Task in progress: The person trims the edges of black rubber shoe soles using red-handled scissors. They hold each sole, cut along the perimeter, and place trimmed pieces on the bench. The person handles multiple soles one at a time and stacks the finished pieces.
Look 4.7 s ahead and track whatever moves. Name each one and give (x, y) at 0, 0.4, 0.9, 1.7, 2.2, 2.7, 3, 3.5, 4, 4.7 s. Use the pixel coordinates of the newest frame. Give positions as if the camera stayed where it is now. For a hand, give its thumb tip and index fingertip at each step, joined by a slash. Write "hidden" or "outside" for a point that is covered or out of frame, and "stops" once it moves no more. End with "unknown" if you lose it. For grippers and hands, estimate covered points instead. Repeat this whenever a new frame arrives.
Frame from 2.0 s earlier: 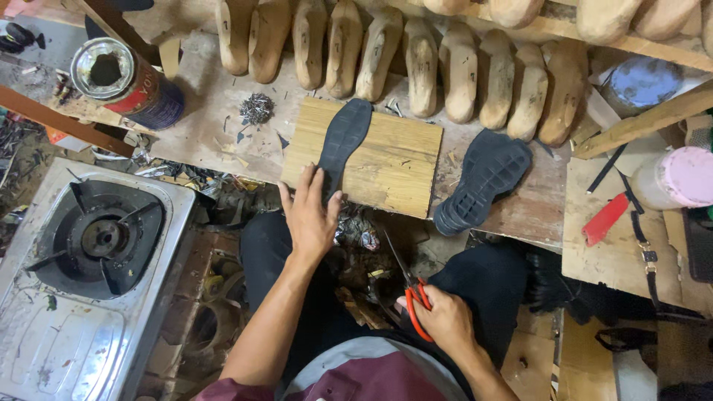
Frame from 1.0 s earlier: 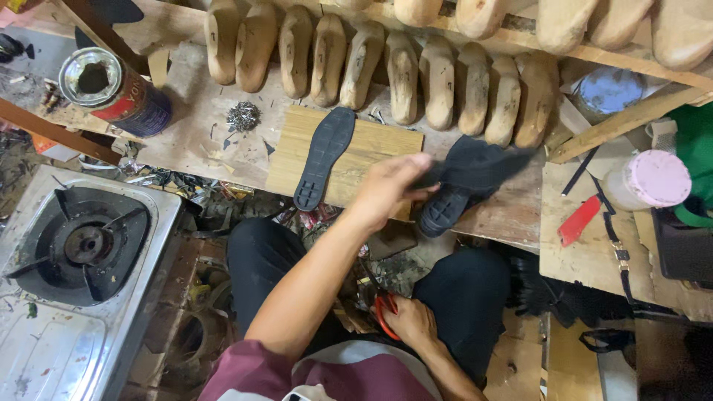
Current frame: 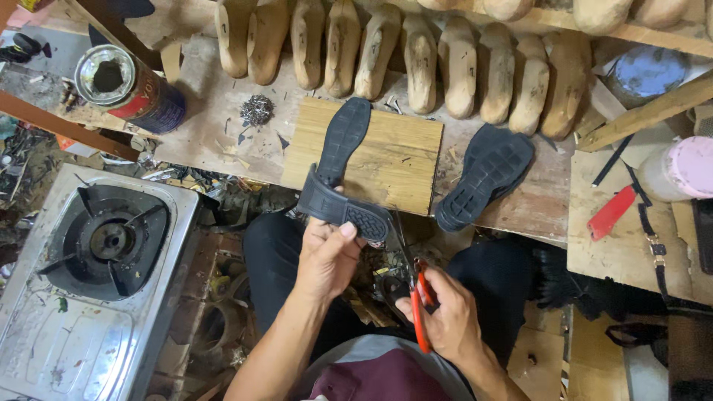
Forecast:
red-handled scissors: (414, 284) (402, 267) (423, 299) (427, 301) (417, 294) (416, 297) (416, 298) (429, 292) (416, 281) (412, 288)
black rubber shoe sole: (338, 209) (340, 219) (326, 205) (318, 201) (331, 206) (356, 222) (356, 220) (373, 228) (362, 235) (364, 245)
left hand: (348, 224)/(344, 190) (352, 237)/(352, 211) (350, 248)/(345, 210) (336, 228)/(334, 204) (349, 236)/(344, 210) (356, 239)/(362, 217) (369, 239)/(369, 218) (378, 245)/(377, 222) (364, 241)/(361, 219) (363, 255)/(365, 231)
right hand: (398, 300)/(419, 282) (379, 290)/(407, 254) (408, 325)/(430, 298) (419, 326)/(430, 305) (402, 322)/(419, 290) (403, 311)/(414, 300) (402, 315)/(414, 300) (408, 309)/(415, 305) (397, 300)/(419, 274) (395, 309)/(421, 292)

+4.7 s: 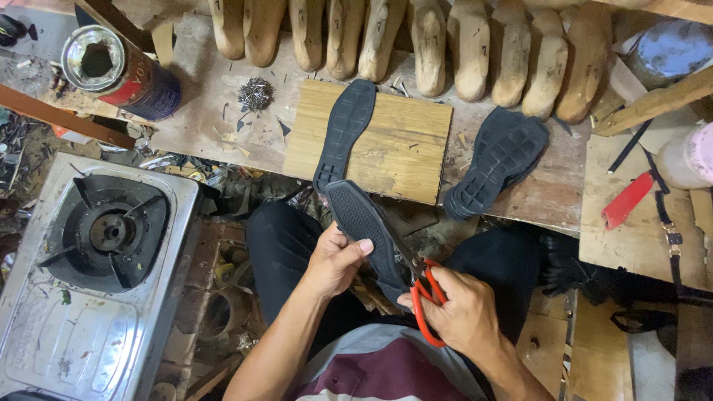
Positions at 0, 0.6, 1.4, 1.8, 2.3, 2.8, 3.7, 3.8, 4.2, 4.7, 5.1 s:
red-handled scissors: (419, 278) (424, 280) (431, 275) (430, 275) (438, 286) (440, 251) (420, 271) (418, 269) stops
black rubber shoe sole: (369, 234) (372, 241) (365, 231) (365, 245) (363, 252) (405, 260) (340, 211) (341, 212) (339, 214) (343, 215) (336, 214)
left hand: (369, 245)/(370, 221) (367, 248)/(374, 220) (356, 230)/(364, 216) (357, 242)/(368, 231) (355, 251)/(367, 242) (385, 268)/(392, 243) (344, 226)/(345, 204) (346, 229)/(348, 208) (347, 232)/(350, 213) (351, 232)/(353, 215) (345, 229)/(348, 213)
right hand: (401, 299)/(428, 282) (408, 298)/(429, 273) (416, 295)/(433, 275) (413, 303)/(434, 266) (430, 313)/(449, 283) (420, 272)/(430, 264) (400, 292)/(425, 272) (395, 291)/(423, 272) (395, 287)/(420, 263) (397, 283)/(423, 258) (398, 285)/(426, 259)

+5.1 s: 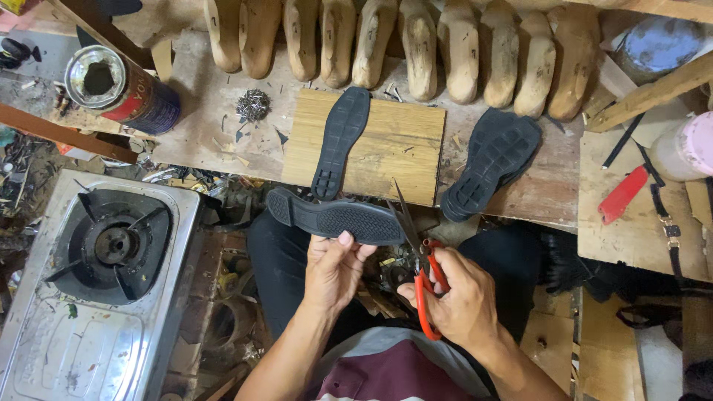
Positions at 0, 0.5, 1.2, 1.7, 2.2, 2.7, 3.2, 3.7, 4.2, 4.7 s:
red-handled scissors: (422, 265) (427, 267) (434, 290) (427, 285) (431, 291) (428, 291) (429, 294) (424, 301) (429, 293) (440, 281)
black rubber shoe sole: (336, 218) (334, 217) (324, 217) (339, 224) (341, 225) (368, 233) (358, 232) (376, 245) (390, 245) (394, 238)
left hand: (345, 233)/(348, 217) (340, 233)/(342, 213) (333, 236)/(337, 217) (345, 246)/(350, 228) (346, 250)/(352, 236) (364, 261)/(374, 237) (360, 236)/(357, 208) (379, 247)/(380, 218) (390, 245)/(394, 216) (391, 236)/(392, 206)
right hand: (400, 287)/(427, 260) (407, 294)/(432, 257) (425, 316)/(441, 285) (414, 315)/(434, 277) (419, 321)/(437, 289) (413, 306)/(429, 294) (416, 310)/(425, 295) (410, 312)/(413, 305) (414, 290)/(413, 291) (423, 298)/(415, 286)

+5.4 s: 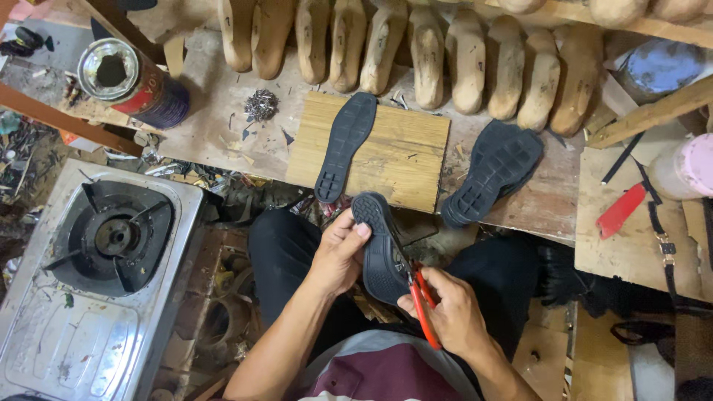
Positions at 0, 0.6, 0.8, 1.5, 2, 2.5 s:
red-handled scissors: (414, 284) (417, 281) (427, 291) (439, 282) (417, 267) (431, 260)
black rubber shoe sole: (381, 248) (375, 256) (364, 256) (341, 264) (359, 266) (363, 274)
left hand: (367, 227)/(374, 211) (368, 252)/(378, 231) (360, 256)/(374, 237) (328, 212)/(353, 181) (352, 207)/(376, 209) (358, 218)/(384, 220)
right hand: (401, 299)/(418, 285) (400, 301)/(423, 279) (411, 317)/(435, 291) (426, 302)/(447, 285) (402, 290)/(429, 262) (419, 282)/(444, 255)

